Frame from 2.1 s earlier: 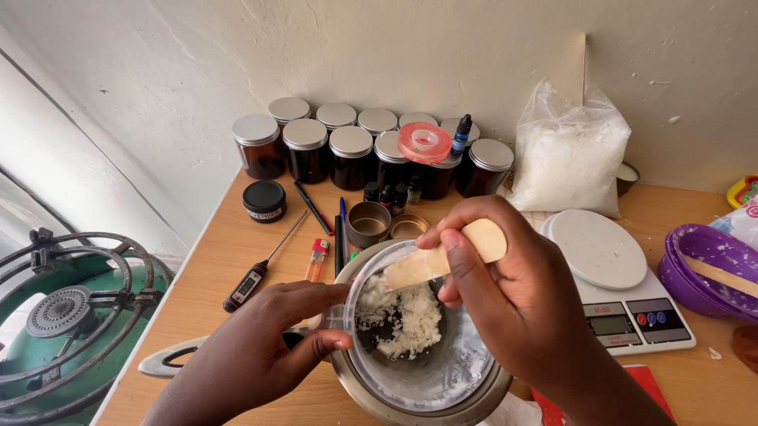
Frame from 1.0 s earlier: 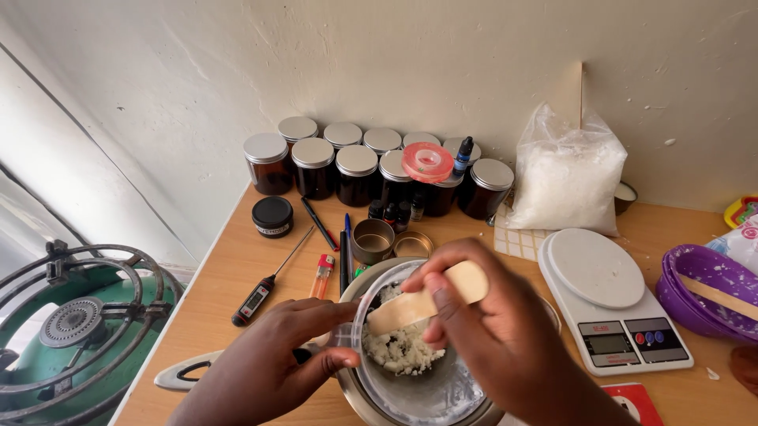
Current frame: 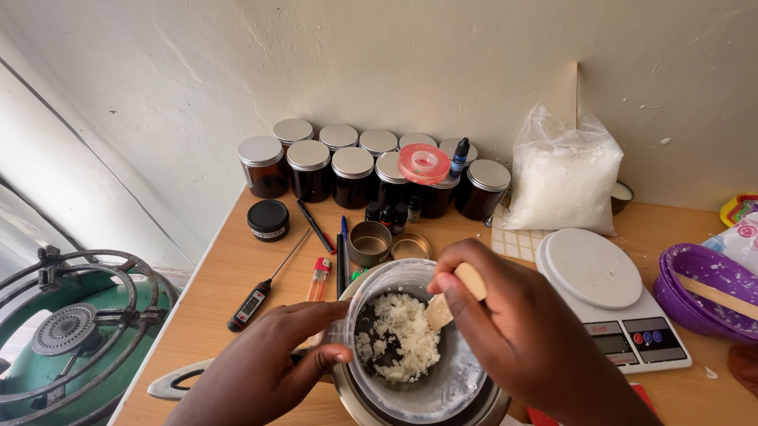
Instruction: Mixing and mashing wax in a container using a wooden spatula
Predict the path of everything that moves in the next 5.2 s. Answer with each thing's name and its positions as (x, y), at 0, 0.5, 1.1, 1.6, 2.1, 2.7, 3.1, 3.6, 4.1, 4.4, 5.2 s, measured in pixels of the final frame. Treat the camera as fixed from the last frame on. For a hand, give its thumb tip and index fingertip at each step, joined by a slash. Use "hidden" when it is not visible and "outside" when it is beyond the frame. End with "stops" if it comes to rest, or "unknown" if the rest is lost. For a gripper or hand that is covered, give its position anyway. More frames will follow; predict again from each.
wooden spatula: (455, 296) (429, 295) (438, 286) (440, 299) (425, 339) (454, 286) (428, 297) (449, 277) (432, 293) (438, 293) (425, 317)
left hand: (357, 350)/(363, 310) (355, 350)/(359, 312) (353, 349)/(360, 306) (358, 353)/(362, 309) (357, 352)/(360, 306) (359, 348)/(366, 299) (356, 353)/(362, 300) (354, 351)/(358, 300) (354, 348)/(366, 302) (365, 384)/(365, 299) (365, 385)/(368, 319)
right hand: (442, 282)/(440, 289) (416, 287)/(422, 298) (443, 270)/(430, 278) (444, 276)/(428, 283) (417, 328)/(407, 336) (458, 271)/(440, 258) (428, 289)/(411, 287) (441, 261)/(432, 264) (439, 273)/(423, 281) (435, 277)/(424, 285) (410, 302)/(414, 312)

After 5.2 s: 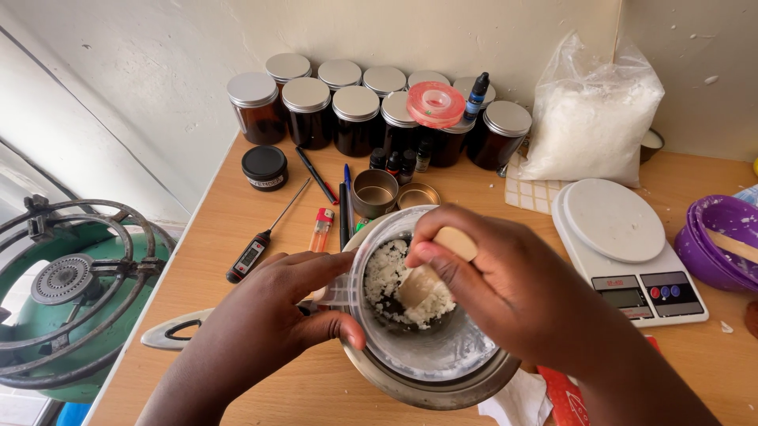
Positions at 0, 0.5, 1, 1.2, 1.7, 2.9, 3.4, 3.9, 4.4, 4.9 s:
wooden spatula: (436, 267) (460, 246) (446, 237) (431, 265) (465, 279) (436, 281) (457, 247) (443, 251) (438, 236) (452, 256)
right hand: (419, 251)/(423, 263) (446, 224)/(442, 241) (448, 214)/(431, 224) (422, 246)/(409, 261) (455, 291)/(432, 273) (420, 265)/(426, 275) (441, 257)/(427, 240) (427, 262)/(410, 249) (444, 220)/(427, 227) (458, 234)/(438, 242)

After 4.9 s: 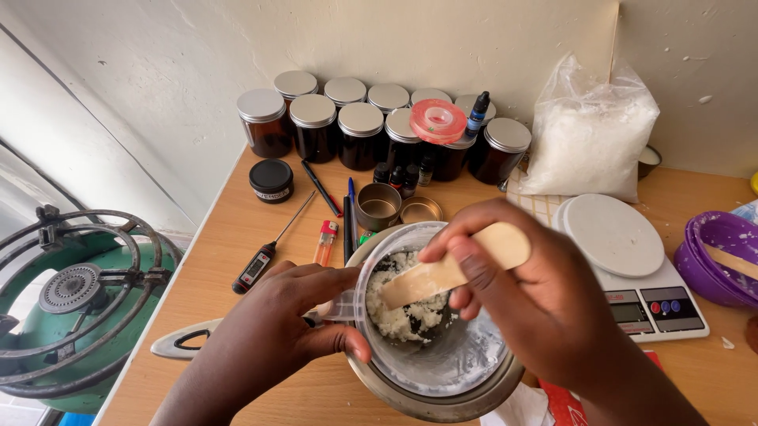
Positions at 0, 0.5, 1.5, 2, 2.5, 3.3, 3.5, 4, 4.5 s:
wooden spatula: (454, 267) (452, 261) (444, 266) (433, 270) (458, 272) (463, 284) (494, 264) (445, 257) (460, 268)
clear plastic measuring jug with wax: (434, 309) (435, 310) (434, 309) (434, 307) (427, 296) stops
left hand: (372, 354)/(375, 283) (370, 357)/(378, 282) (373, 351)/(376, 285) (370, 349)/(376, 276) (367, 331)/(376, 270) (374, 330)/(372, 284) (373, 331)/(372, 283) stops
right hand: (459, 247)/(440, 254) (465, 240)/(446, 248) (426, 271)/(423, 267) (418, 270)/(400, 275) (459, 244)/(441, 260) (447, 272)/(448, 282) (483, 256)/(466, 259) (455, 230)/(435, 244) (446, 248)/(446, 266)

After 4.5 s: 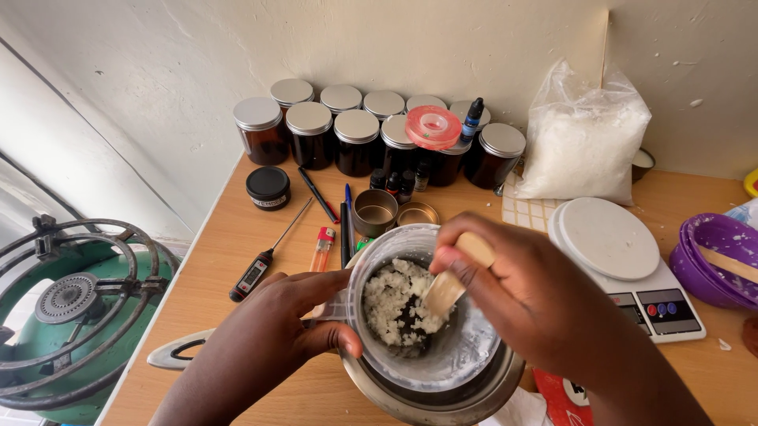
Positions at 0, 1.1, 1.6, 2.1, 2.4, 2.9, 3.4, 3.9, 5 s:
wooden spatula: (456, 275) (420, 290) (467, 265) (424, 279) (431, 307) (474, 273) (433, 272) (455, 303) (425, 295)
right hand: (441, 255)/(442, 273) (408, 275)/(403, 293) (457, 253)/(449, 254) (419, 269)/(402, 283) (412, 296)/(418, 312) (457, 260)/(449, 273) (436, 252)/(417, 265) (439, 292)/(446, 310) (415, 283)/(409, 294)

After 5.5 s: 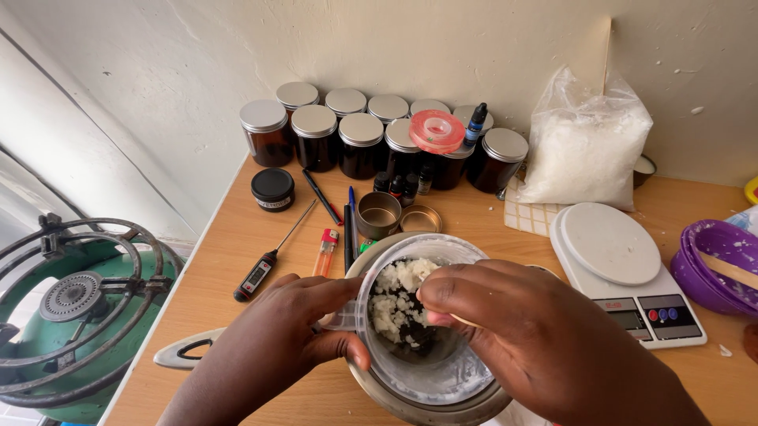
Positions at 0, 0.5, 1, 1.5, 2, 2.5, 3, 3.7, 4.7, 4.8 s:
wooden spatula: (456, 316) (449, 275) (426, 278) (462, 292) (470, 268) (469, 269) (469, 271) (448, 252) (444, 289) (457, 279)
clear plastic measuring jug with wax: (434, 318) (434, 319) (433, 317) (431, 313) (430, 300) (433, 273) (445, 274) (446, 302) stops
left hand: (375, 360)/(384, 295) (379, 359)/(376, 307) (376, 359)/(383, 288) (374, 352)/(373, 299) (375, 337)/(367, 303) (382, 228)/(352, 271) (393, 231)/(407, 197) (414, 236)/(410, 251) (413, 240)/(423, 237) (412, 242)/(425, 232)
right hand: (458, 329)/(426, 311) (432, 272)/(437, 283) (421, 261)/(401, 278) (448, 275)/(453, 298) (458, 249)/(452, 270) (458, 247)/(458, 268) (452, 252)/(455, 273) (458, 232)/(446, 236) (436, 263)/(436, 278) (446, 255)/(446, 271)

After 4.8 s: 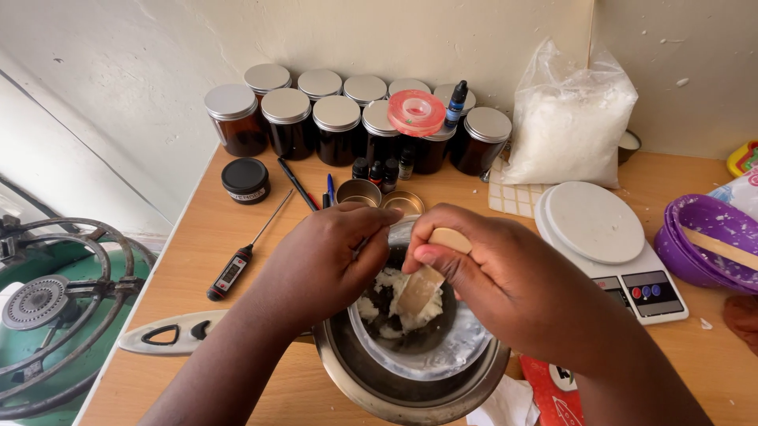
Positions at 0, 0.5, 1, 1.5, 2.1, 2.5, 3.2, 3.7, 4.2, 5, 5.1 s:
wooden spatula: (432, 273) (444, 251) (420, 263) (415, 287) (499, 257) (449, 252) (447, 264) (427, 238) (420, 270) (459, 255) (484, 235)
left hand: (386, 235)/(401, 222) (388, 237)/(404, 220) (381, 230)/(379, 247) (382, 231)/(396, 225) (379, 227)/(396, 215) stops
right hand: (420, 249)/(421, 265) (426, 239)/(428, 248) (420, 238)/(409, 257) (402, 278)/(408, 290) (504, 213)/(483, 245) (424, 248)/(429, 250) (438, 243)/(432, 260) (421, 225)/(415, 225) (417, 250)/(407, 266) (453, 246)/(436, 239) (496, 207)/(473, 218)

